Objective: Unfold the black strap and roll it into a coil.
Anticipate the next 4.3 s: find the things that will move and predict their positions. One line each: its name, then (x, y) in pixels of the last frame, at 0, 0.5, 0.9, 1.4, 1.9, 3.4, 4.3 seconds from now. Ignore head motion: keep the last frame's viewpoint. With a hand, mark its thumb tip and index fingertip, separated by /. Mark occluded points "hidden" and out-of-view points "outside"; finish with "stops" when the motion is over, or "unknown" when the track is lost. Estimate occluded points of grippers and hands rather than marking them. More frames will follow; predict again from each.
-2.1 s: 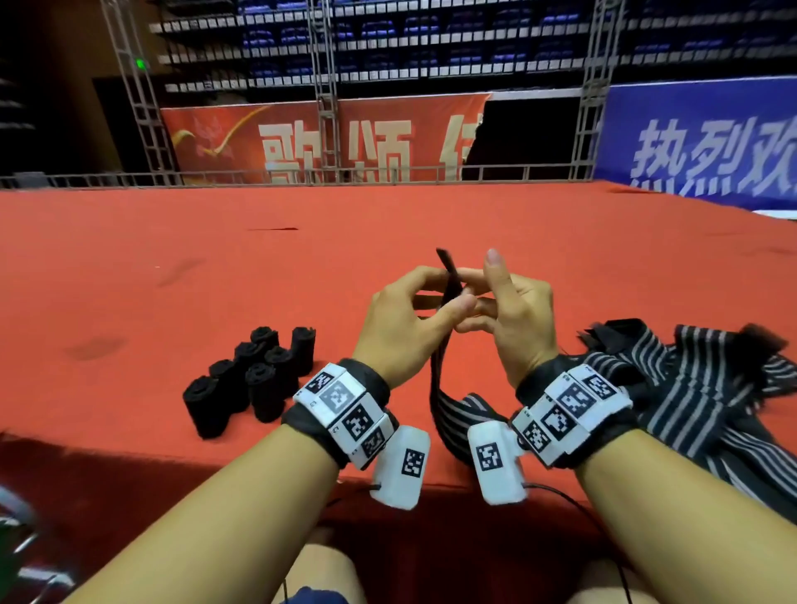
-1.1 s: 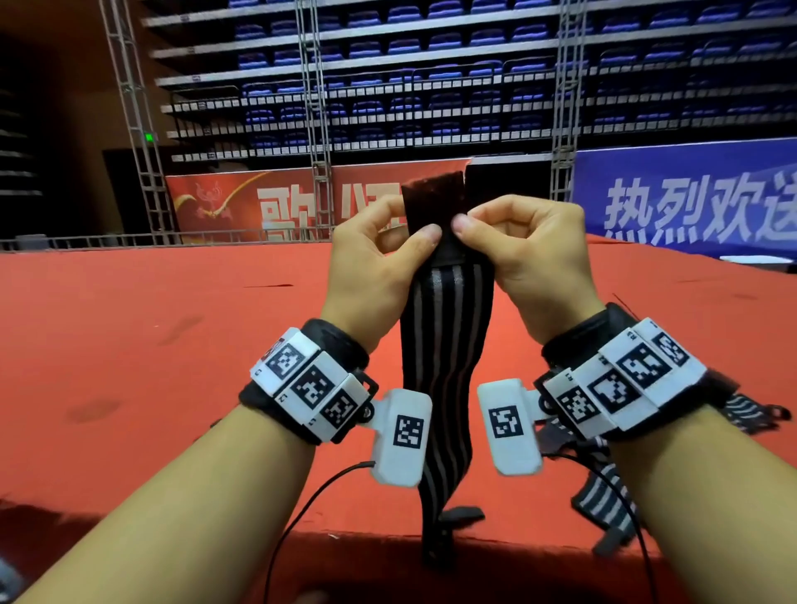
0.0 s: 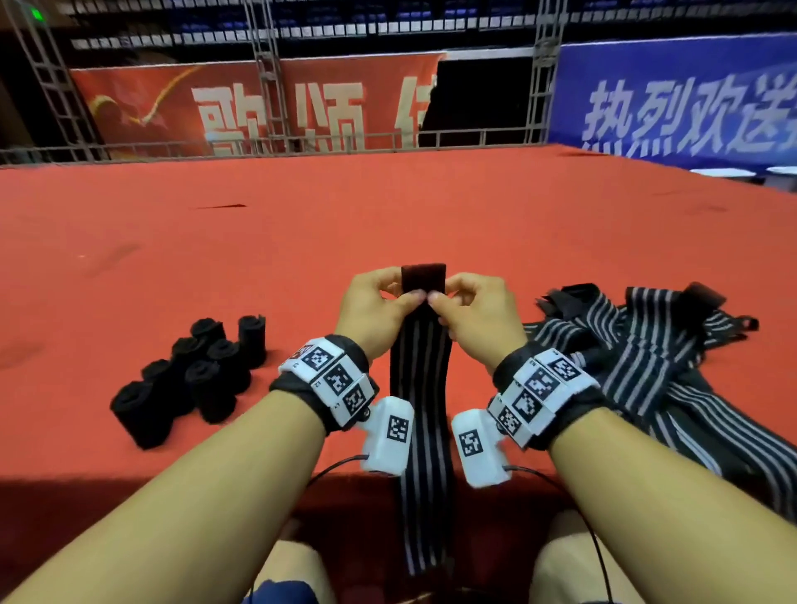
black strap with grey stripes: (425, 411) (406, 392) (403, 440) (405, 453) (405, 450) (394, 400) (414, 390)
left hand: (422, 292)/(426, 282) (402, 312)/(405, 305) (395, 373)/(386, 357) (404, 423)/(400, 397) (419, 439)/(401, 413) (407, 419)/(370, 372) (427, 399)/(412, 365)
right hand: (429, 294)/(432, 302) (408, 321)/(403, 308) (393, 378)/(402, 333) (403, 419)/(415, 396) (414, 420)/(433, 389) (419, 414)/(431, 381) (439, 401)/(448, 377)

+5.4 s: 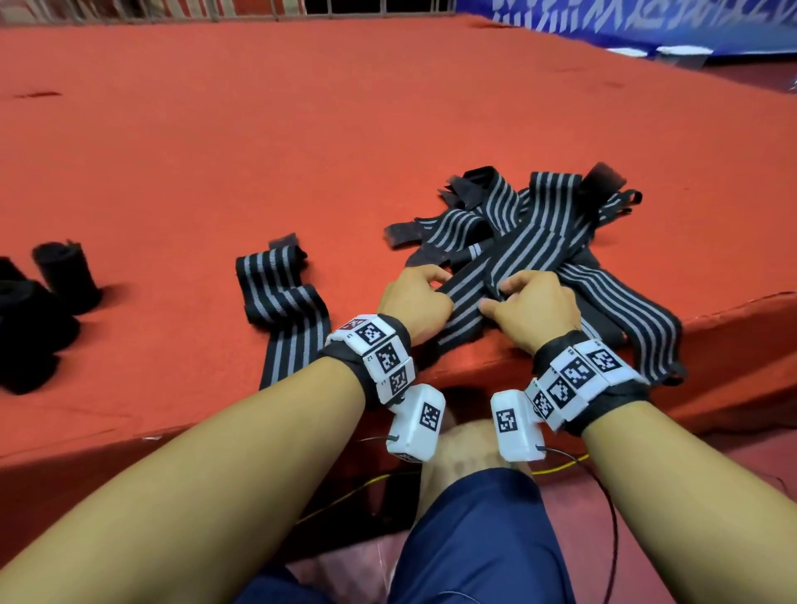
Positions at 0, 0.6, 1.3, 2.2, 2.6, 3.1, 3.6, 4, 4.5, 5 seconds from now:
black strap with grey stripes: (286, 309) (286, 309) (286, 309) (286, 309) (286, 309) (286, 309) (275, 306) (268, 294) (233, 294) (181, 273)
black strap with grey stripes: (523, 255) (487, 244) (446, 310) (391, 339) (380, 327) (360, 353) (344, 339) (339, 330) (324, 322) (303, 287)
left hand: (443, 304)/(461, 290) (465, 235)/(463, 266) (401, 293)/(424, 285) (374, 258)/(355, 276) (370, 293)/(353, 250) (329, 253)/(328, 246) (257, 258)/(248, 265) (261, 260)/(248, 239) (252, 229)/(274, 189) (176, 66)/(224, 117)
right hand: (479, 296)/(501, 291) (459, 277)/(459, 289) (456, 263)/(480, 248) (407, 333)/(405, 292) (387, 255)/(393, 281) (342, 266)/(345, 282) (319, 231)/(321, 246) (308, 225)/(311, 245) (298, 200)/(294, 219) (270, 109)/(259, 115)

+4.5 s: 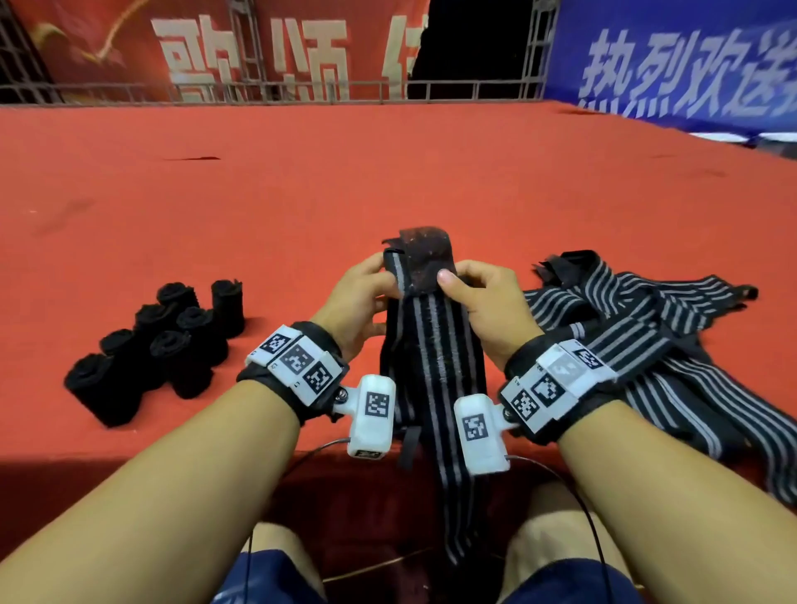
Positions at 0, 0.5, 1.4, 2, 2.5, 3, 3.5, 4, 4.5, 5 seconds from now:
black strap with grey stripes: (396, 349) (409, 347) (515, 333) (436, 344) (391, 382) (407, 362) (403, 341) (400, 327) (406, 382) (407, 400)
black strap with grey stripes: (446, 380) (462, 354) (500, 286) (455, 303) (422, 355) (419, 348) (416, 344) (411, 340) (412, 391) (412, 402)
left hand: (404, 295)/(424, 264) (404, 187)/(426, 221) outside (479, 26)/(493, 24) (420, 182)/(429, 169) (402, 257)/(392, 237) (402, 284)/(396, 260) (392, 287)/(392, 251) (400, 349)/(382, 331) (408, 380)/(381, 354)
right hand: (439, 274)/(433, 288) (466, 219)/(458, 224) outside outside/(491, 31) (450, 237)/(446, 245) (447, 242)/(438, 245) (433, 260)/(435, 279) (421, 254)/(412, 234) (413, 354)/(422, 339) (423, 389)/(436, 383)

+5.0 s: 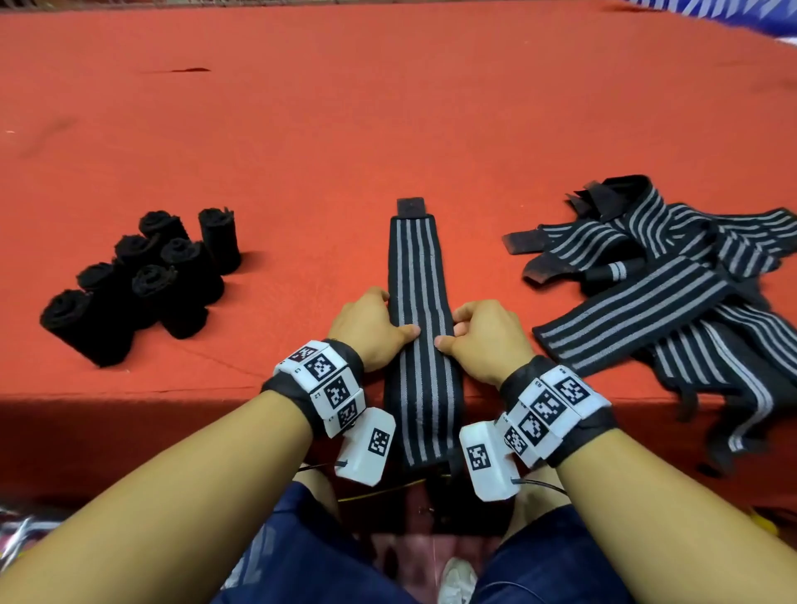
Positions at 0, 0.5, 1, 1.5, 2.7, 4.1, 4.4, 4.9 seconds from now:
black strap with grey stripes: (418, 349) (421, 333) (416, 296) (417, 284) (408, 287) (418, 302) (419, 312) (419, 314)
black strap with grey stripes: (423, 349) (428, 333) (422, 295) (423, 284) (413, 286) (422, 302) (423, 312) (422, 314)
left hand: (420, 325)/(390, 296) (409, 313)/(394, 292) (412, 344)/(417, 323) (404, 316)/(408, 298) (414, 314)/(415, 324) (420, 327)/(412, 320) (428, 360)/(415, 313) (417, 335)/(414, 320)
right hand: (436, 336)/(451, 329) (442, 364)/(439, 346) (436, 332)/(435, 313) (428, 331)/(422, 310) (438, 331)/(446, 297) (438, 326)/(439, 312) (446, 317)/(447, 305) (431, 335)/(438, 299)

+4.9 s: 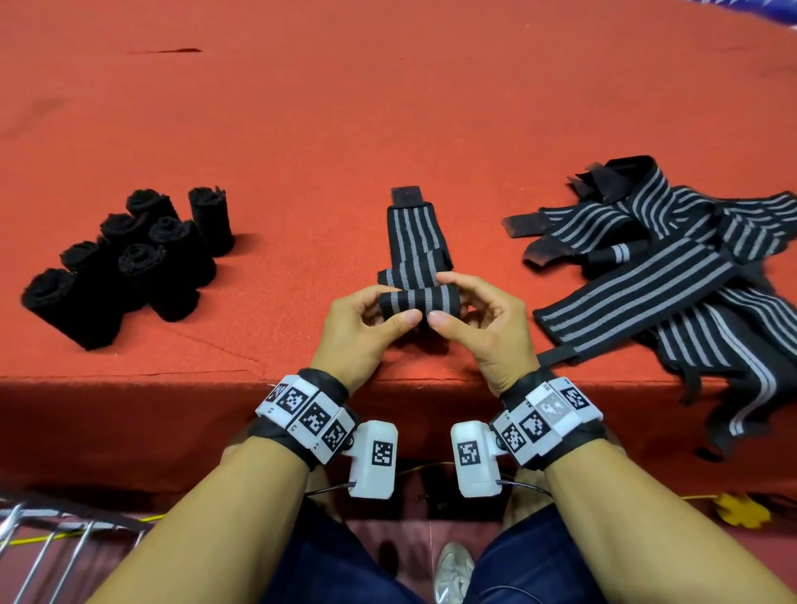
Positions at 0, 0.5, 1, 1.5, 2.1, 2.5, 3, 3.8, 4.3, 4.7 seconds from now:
black strap with grey stripes: (417, 294) (418, 297) (414, 299) (418, 301) (421, 303) (422, 305) (425, 306) (427, 303) (420, 314) (417, 313)
black strap with grey stripes: (421, 294) (421, 297) (418, 299) (422, 301) (425, 303) (425, 305) (429, 306) (430, 303) (424, 314) (420, 313)
left hand: (415, 315)/(412, 300) (420, 328)/(409, 295) (412, 312)/(406, 287) (426, 336)/(411, 277) (431, 316)/(417, 289) (429, 344)/(414, 289) (439, 331)/(424, 293) (433, 319)/(424, 289) (441, 360)/(421, 293) (440, 344)/(419, 311)
right hand: (430, 315)/(437, 279) (435, 296)/(432, 294) (420, 330)/(427, 280) (431, 303)/(431, 290) (434, 294)/(434, 291) (433, 302)/(438, 292) (441, 290)/(436, 295) (441, 297)/(446, 275) (436, 290)/(439, 294) (433, 295)/(430, 287)

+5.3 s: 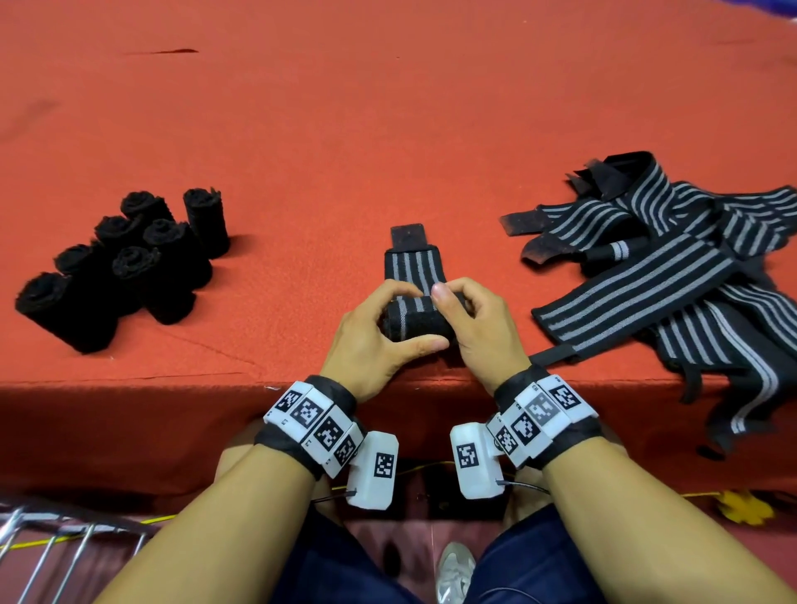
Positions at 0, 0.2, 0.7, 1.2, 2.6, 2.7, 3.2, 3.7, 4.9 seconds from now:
left hand: (446, 340)/(420, 299) (437, 319)/(416, 303) (441, 355)/(416, 294) (439, 337)/(408, 297) (418, 298)/(402, 285) (416, 296)/(402, 284) (420, 305)/(402, 278) (430, 339)/(407, 268) (435, 313)/(410, 286)
right hand: (436, 284)/(430, 300) (435, 292)/(428, 284) (444, 276)/(438, 292) (439, 295)/(433, 283) (436, 295)/(433, 275) (433, 289)/(433, 279) (434, 284)/(431, 268) (437, 279)/(431, 270) (433, 286)/(423, 277)

